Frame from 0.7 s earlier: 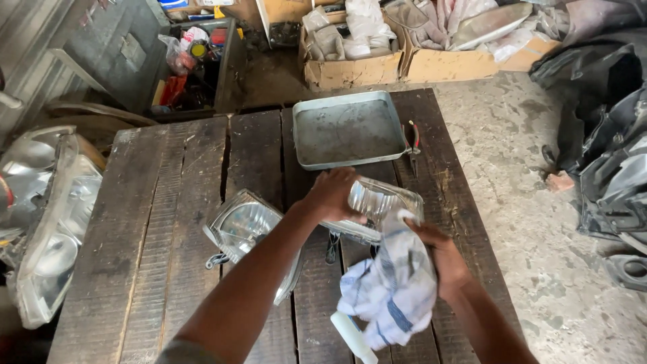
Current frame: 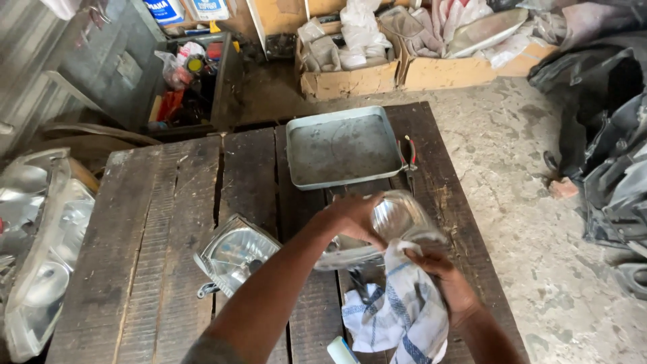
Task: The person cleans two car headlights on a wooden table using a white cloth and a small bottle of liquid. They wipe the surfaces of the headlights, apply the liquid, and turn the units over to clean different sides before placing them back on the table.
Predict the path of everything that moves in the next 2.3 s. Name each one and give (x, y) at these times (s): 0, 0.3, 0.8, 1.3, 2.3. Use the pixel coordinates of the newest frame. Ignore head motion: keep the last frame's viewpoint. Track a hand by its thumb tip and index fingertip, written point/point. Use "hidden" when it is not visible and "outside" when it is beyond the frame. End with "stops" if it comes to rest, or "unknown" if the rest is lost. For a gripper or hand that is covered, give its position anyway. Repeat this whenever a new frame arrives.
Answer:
clear car headlight: (376, 231) (358, 231) (347, 253) (343, 254) (341, 254)
white cloth with blue stripes: (401, 306) (420, 281) (418, 280) (423, 280) (414, 276)
left hand: (385, 256)/(385, 189) (385, 226)/(338, 183) (353, 240)/(321, 248) (337, 227)/(303, 231) (337, 224)/(305, 226)
right hand: (405, 258)/(389, 256) (420, 234)/(410, 236) (375, 256)/(373, 233) (368, 275)/(356, 249) (356, 253)/(348, 232)

